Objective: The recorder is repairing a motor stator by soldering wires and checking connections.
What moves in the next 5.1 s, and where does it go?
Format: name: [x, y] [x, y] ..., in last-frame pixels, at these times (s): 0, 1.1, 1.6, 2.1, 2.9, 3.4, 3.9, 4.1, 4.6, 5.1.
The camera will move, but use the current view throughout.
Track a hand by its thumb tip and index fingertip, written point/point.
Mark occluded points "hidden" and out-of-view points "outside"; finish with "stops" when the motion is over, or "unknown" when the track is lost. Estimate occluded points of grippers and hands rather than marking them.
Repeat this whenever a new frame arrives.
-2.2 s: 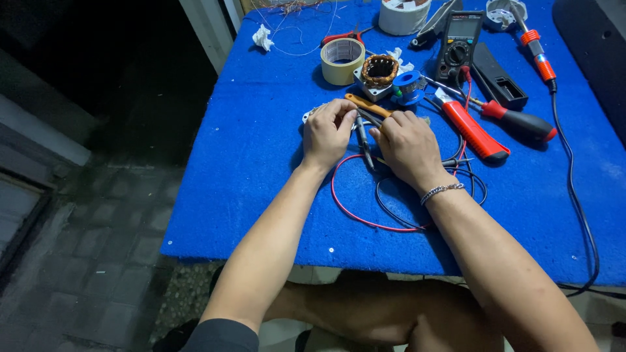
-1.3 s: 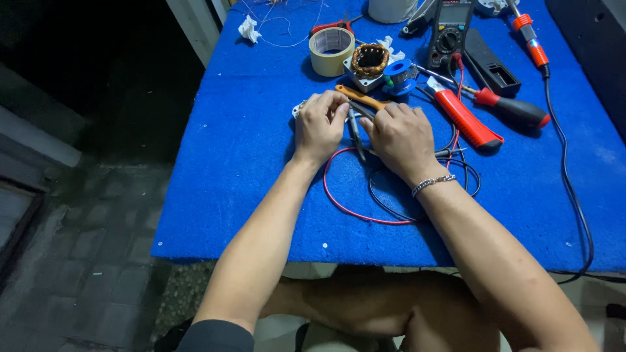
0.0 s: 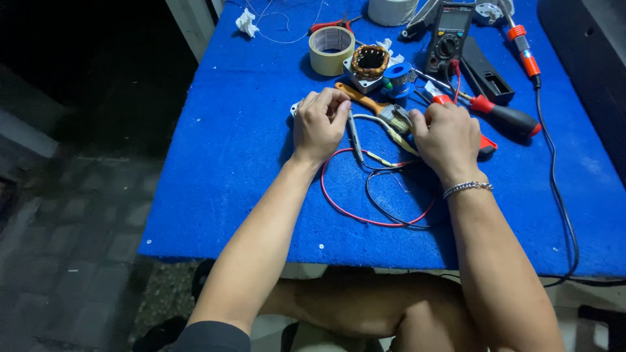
blue solder wire spool: [398, 81] [363, 98] [358, 96] [373, 106] [364, 93] [371, 94] [362, 92] stops
left hand: [348, 102]/[345, 104] [343, 101]/[341, 102] [344, 101]/[342, 99] [357, 117]/[354, 116] [353, 110]/[354, 101] [358, 111]/[357, 107] stops
right hand: [411, 115]/[426, 125] [355, 108]/[368, 82] [362, 97]/[369, 87] [373, 105]/[374, 102] [364, 100]/[363, 77] [372, 106]/[374, 95] [365, 107]/[363, 94] [364, 109]/[363, 94] [364, 110]/[367, 90] [363, 109]/[368, 93]

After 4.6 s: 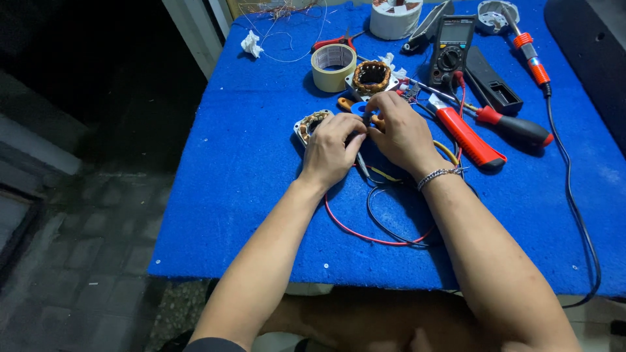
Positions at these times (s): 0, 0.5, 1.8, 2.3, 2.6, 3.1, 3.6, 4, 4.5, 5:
orange soldering iron: [527, 51] [527, 51] [542, 55] [573, 22] [565, 46] [470, 115] [456, 121] stops
left hand: [363, 135]/[362, 131] [362, 132]/[361, 127] [353, 138]/[351, 136] [358, 134]/[354, 133] [357, 134]/[352, 136] [355, 137]/[349, 141] stops
right hand: [366, 129]/[369, 110] [365, 128]/[370, 113] [576, 43]/[540, 59] [608, 19]/[581, 41] [607, 60]/[584, 40] [485, 100]/[474, 114] [469, 106]/[457, 119] stops

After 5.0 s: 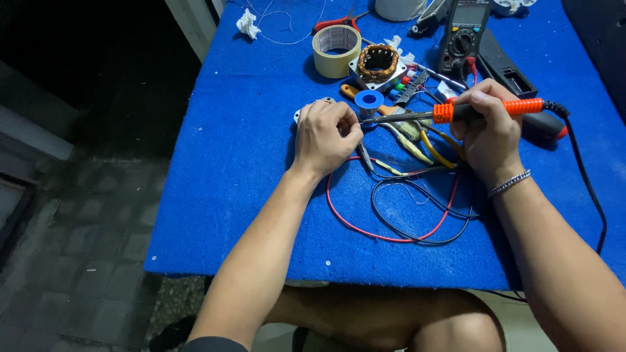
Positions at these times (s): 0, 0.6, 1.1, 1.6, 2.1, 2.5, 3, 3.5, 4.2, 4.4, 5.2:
right hand: [480, 94]/[464, 105] [484, 98]/[474, 97] [475, 107]/[465, 103] [474, 106]/[464, 102] [473, 107]/[463, 103] [472, 105]/[462, 102] [471, 106]/[462, 102] [481, 101]/[469, 97] [475, 104]/[465, 101] stops

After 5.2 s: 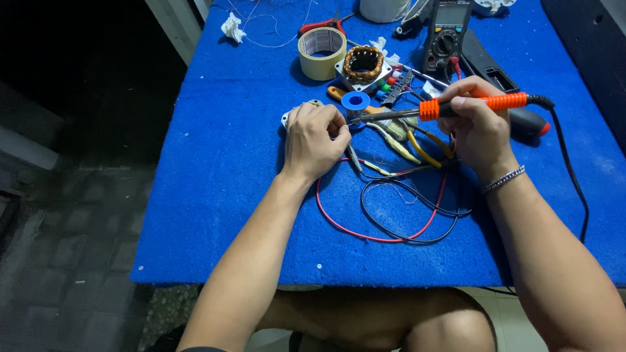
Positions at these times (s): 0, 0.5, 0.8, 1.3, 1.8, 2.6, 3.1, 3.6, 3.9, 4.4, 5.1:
orange soldering iron: [449, 109] [457, 106] [460, 103] [453, 106] [451, 107] [456, 104] [596, 40] [531, 15] [515, 29] [518, 36] [518, 36]
left hand: [344, 127]/[338, 133] [343, 124]/[337, 131] [340, 120]/[335, 127] [342, 120]/[335, 125] [341, 120]/[336, 126] [343, 120]/[336, 125] [341, 117]/[335, 120] [338, 115]/[330, 119] [335, 113]/[329, 118] [338, 116]/[330, 121] [342, 119]/[336, 122]
right hand: [459, 102]/[448, 100] [467, 97]/[455, 96] [471, 95]/[459, 92] [462, 97]/[450, 96] [462, 97]/[448, 96] [471, 95]/[454, 94] [617, 34]/[600, 42] [557, 10]/[521, 17] [537, 21]/[502, 24] [544, 1]/outside [406, 97]/[411, 92]

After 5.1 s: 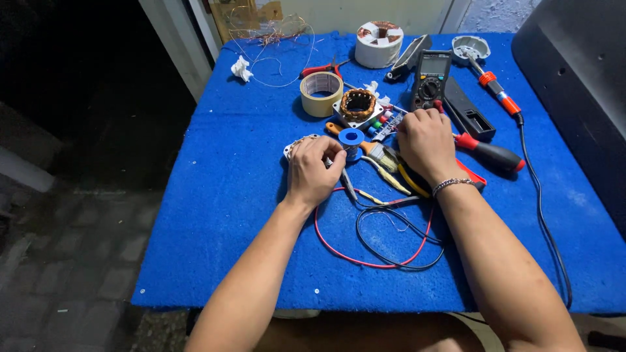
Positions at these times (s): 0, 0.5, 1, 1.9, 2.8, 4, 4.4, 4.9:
orange soldering iron: [493, 87] [493, 87] [493, 87] [493, 87] [493, 87] [493, 87] [513, 76] [548, 74]
switch assembly with colored push buttons: [387, 124] [395, 119] [380, 122] [365, 162] [361, 165] stops
right hand: [400, 133]/[405, 128] [404, 122]/[406, 113] [392, 128]/[392, 120] [372, 156]/[369, 153] [362, 154]/[359, 150] [538, 82]/[505, 78] [544, 69]/[514, 79] [591, 91]/[573, 71]

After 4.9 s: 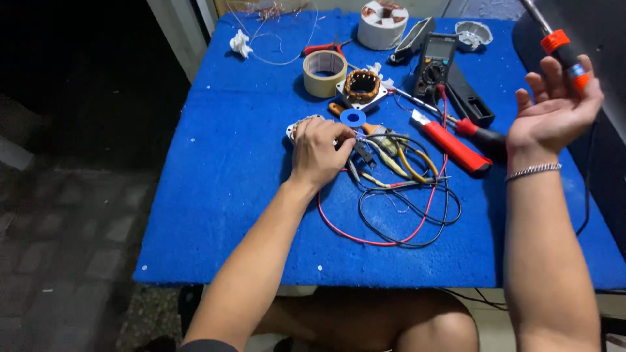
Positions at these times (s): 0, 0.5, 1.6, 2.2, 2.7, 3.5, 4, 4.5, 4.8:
orange soldering iron: [566, 57] [533, 85] [390, 123] [419, 108] [400, 112] [438, 96] [530, 73] [460, 95] [450, 101]
switch assembly with colored push buttons: [362, 152] [362, 152] [369, 138] [389, 117] [378, 136] [395, 115] [461, 78] [394, 107] [404, 124]
left hand: [353, 139]/[349, 140] [355, 138]/[351, 137] [347, 132]/[346, 127] [348, 133]/[345, 128] [348, 133]/[346, 128] [346, 131]/[343, 126] [337, 123]/[331, 112] [337, 132]/[331, 119] [352, 130]/[347, 124]
right hand: [597, 80]/[581, 59] [561, 88]/[538, 95] [372, 164]/[374, 127] [386, 145]/[403, 108] [377, 148]/[386, 113] [413, 118]/[418, 94] [474, 100]/[514, 64] [395, 129]/[413, 95] [396, 123]/[409, 92]

